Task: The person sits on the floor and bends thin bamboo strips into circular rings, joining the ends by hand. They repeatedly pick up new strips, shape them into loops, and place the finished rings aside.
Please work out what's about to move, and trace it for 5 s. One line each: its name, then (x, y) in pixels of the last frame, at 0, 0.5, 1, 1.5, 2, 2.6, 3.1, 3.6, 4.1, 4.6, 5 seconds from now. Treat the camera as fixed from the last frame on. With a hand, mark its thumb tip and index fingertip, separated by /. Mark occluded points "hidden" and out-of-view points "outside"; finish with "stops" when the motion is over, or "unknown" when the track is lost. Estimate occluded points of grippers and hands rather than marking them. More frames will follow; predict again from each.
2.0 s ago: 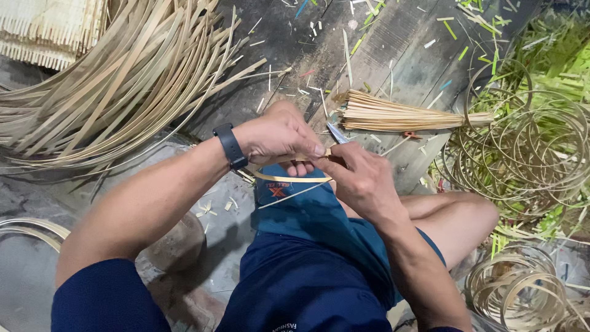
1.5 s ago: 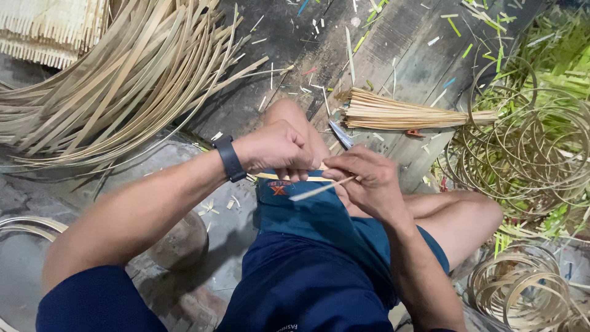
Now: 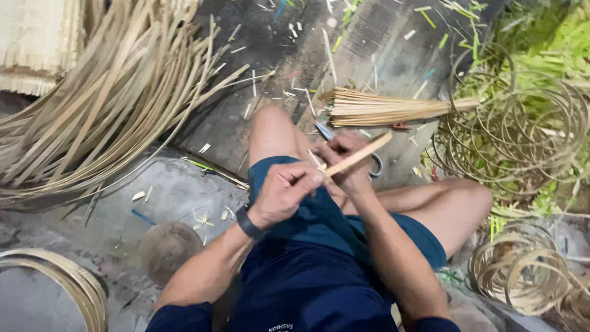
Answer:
bamboo strip for a ring: (355, 157) (314, 139) (372, 183) (333, 148) (390, 183) (389, 179) (315, 133) (331, 133) (278, 172) (283, 183) (287, 195)
left hand: (316, 177)/(323, 183) (315, 170)/(312, 174) (343, 206)/(345, 213) (334, 175)/(343, 168) (352, 194)/(357, 194) (348, 199)/(351, 208) (311, 163)/(318, 148) (296, 158)/(290, 143) (290, 161)/(292, 157) (304, 158)/(309, 158) (307, 155)/(308, 167)
right hand: (318, 147)/(330, 153) (321, 161)/(324, 149) (330, 161)/(327, 166) (344, 181)/(341, 172) (346, 154)/(336, 163) (349, 160)/(341, 165) (320, 175)/(318, 169) (293, 154)/(290, 149) (304, 174)/(294, 166) (312, 167)/(315, 162) (314, 161)/(320, 156)

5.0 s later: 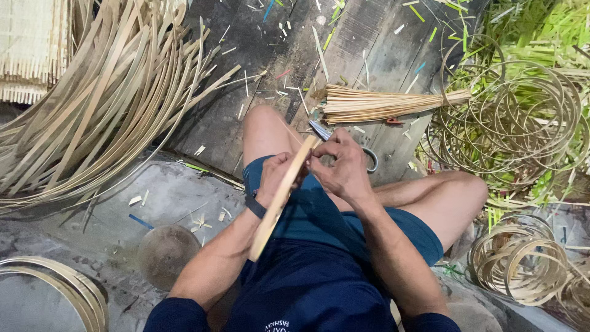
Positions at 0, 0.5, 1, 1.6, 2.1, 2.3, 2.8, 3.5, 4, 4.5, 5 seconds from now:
bamboo strip for a ring: (284, 196) (304, 152) (314, 140) (245, 84) (335, 210) (334, 214) (333, 162) (329, 161) hidden hidden hidden
bamboo strip for a ring: hidden hidden hidden hidden hidden hidden hidden hidden hidden (259, 174) (339, 183)
left hand: (302, 154)/(303, 165) (260, 120)/(257, 120) (277, 140)/(283, 126) (270, 142)/(268, 132) (302, 146)/(311, 160) (317, 122)/(318, 166) (288, 108)/(303, 129) (279, 114)/(286, 121) (167, 151)/(159, 147) (259, 181)/(264, 174) (171, 190)/(172, 187)
right hand: (309, 160)/(315, 155) (354, 131)/(350, 127) (294, 169)/(301, 182) (492, 187)/(471, 189) (326, 163)/(327, 156) (320, 164)/(322, 160) (384, 122)/(377, 120) (384, 146)/(376, 145) (410, 161)/(401, 158) (416, 136)/(402, 124) (481, 144)/(517, 136)

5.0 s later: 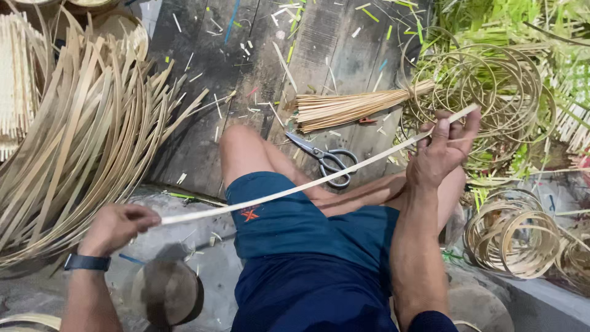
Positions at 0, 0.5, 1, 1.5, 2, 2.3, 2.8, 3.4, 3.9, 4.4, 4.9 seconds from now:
bamboo strip for a ring: (318, 182) (249, 177) (240, 172) (237, 175) (248, 177) (264, 177) (276, 167) (264, 128) (275, 139) (268, 134) (313, 160)
left hand: (156, 217)/(156, 214) (184, 154)/(197, 144) (250, 147)/(253, 161) (250, 157)/(250, 164) (256, 174)/(258, 187) (248, 166)/(258, 178) (234, 158)/(247, 167) (248, 163)/(259, 168) (259, 172)/(265, 178) (266, 173)/(271, 166) (285, 188)/(295, 194)
right hand: (445, 121)/(477, 108) (299, 146)/(272, 134) (274, 165)/(243, 159) (268, 166)/(252, 156) (265, 181)/(258, 171) (278, 152)/(303, 143) (306, 122)/(316, 136) (282, 159)/(284, 160) (272, 158)/(272, 157) (271, 159)/(272, 148) (310, 153)/(305, 158)

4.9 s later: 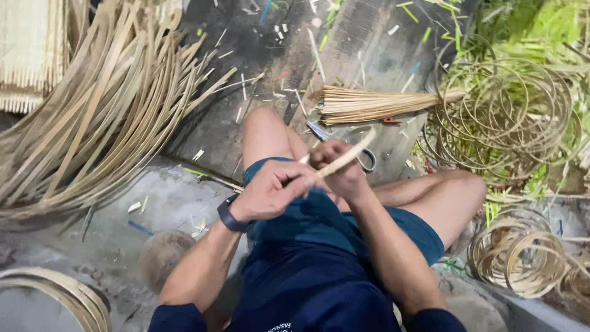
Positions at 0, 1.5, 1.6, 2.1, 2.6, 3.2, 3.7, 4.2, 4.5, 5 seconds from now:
bamboo strip for a ring: (339, 157) (300, 129) (311, 121) (297, 120) (305, 203) (229, 175) (225, 188) (236, 197) (242, 203) (244, 197)
left hand: (309, 182)/(318, 189) (297, 168)/(306, 151) (291, 155)/(293, 141) (270, 161)/(265, 149) (279, 160)/(280, 153) (283, 151)/(290, 150) (275, 144)/(283, 151) (282, 145)/(286, 158) (286, 146)/(284, 158) (288, 146)/(293, 159)
right hand: (337, 149)/(330, 154) (308, 177)/(311, 168) (302, 173)/(303, 168) (268, 154)/(266, 149) (284, 148)/(284, 143) (303, 149)/(295, 145) (296, 155)/(296, 150) (296, 162)/(297, 158) (295, 163)/(299, 161) (299, 166)/(301, 165)

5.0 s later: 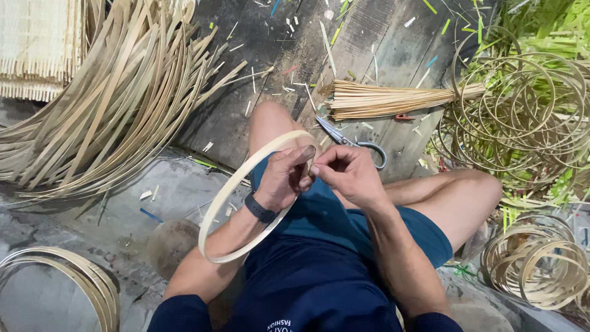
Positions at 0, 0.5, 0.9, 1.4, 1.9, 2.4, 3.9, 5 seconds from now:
bamboo strip for a ring: (258, 196) (250, 184) (262, 186) (312, 138) (322, 140) (277, 112) (275, 132) (336, 200)
left hand: (306, 149)/(309, 162) (306, 145)/(313, 157) (304, 143)/(309, 153) (294, 144)/(295, 132) (295, 154)/(302, 139) (236, 121)/(242, 119) (230, 125)/(240, 118) (295, 128)/(304, 162)
right hand: (315, 169)/(316, 169) (320, 167)/(319, 166) (323, 158)/(323, 156) (327, 151)/(319, 150) (307, 146)/(306, 161) (359, 160)/(368, 142) (352, 163)/(369, 149) (307, 161)/(302, 151)

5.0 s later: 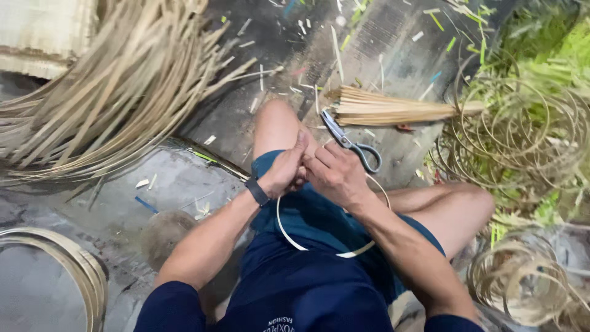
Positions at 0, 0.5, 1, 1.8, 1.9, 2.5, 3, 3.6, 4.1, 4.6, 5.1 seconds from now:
bamboo strip for a ring: (333, 208) (331, 202) (328, 184) hidden hidden hidden hidden hidden hidden hidden hidden
long flat bamboo strip: hidden hidden hidden hidden hidden hidden hidden (152, 124) (217, 144) (291, 184) (296, 199)
left hand: (298, 136)/(303, 169) (301, 152)/(296, 172) (287, 141)/(283, 160) (100, 115)/(88, 98) (108, 111)/(100, 113) (127, 104)/(117, 109) (173, 124)/(163, 108) (31, 57)/(61, 39) (71, 129)/(97, 105) (98, 128)/(102, 119) (213, 149)/(202, 161)
right hand: (308, 167)/(305, 156) (353, 150)/(354, 165) (382, 144)/(376, 163) (429, 179)/(422, 178) (413, 179)/(408, 177) (373, 171)/(368, 172) (365, 175)/(359, 178) (332, 169)/(326, 168) (370, 164)/(376, 156) (484, 174)/(476, 151) (407, 183)/(407, 195)

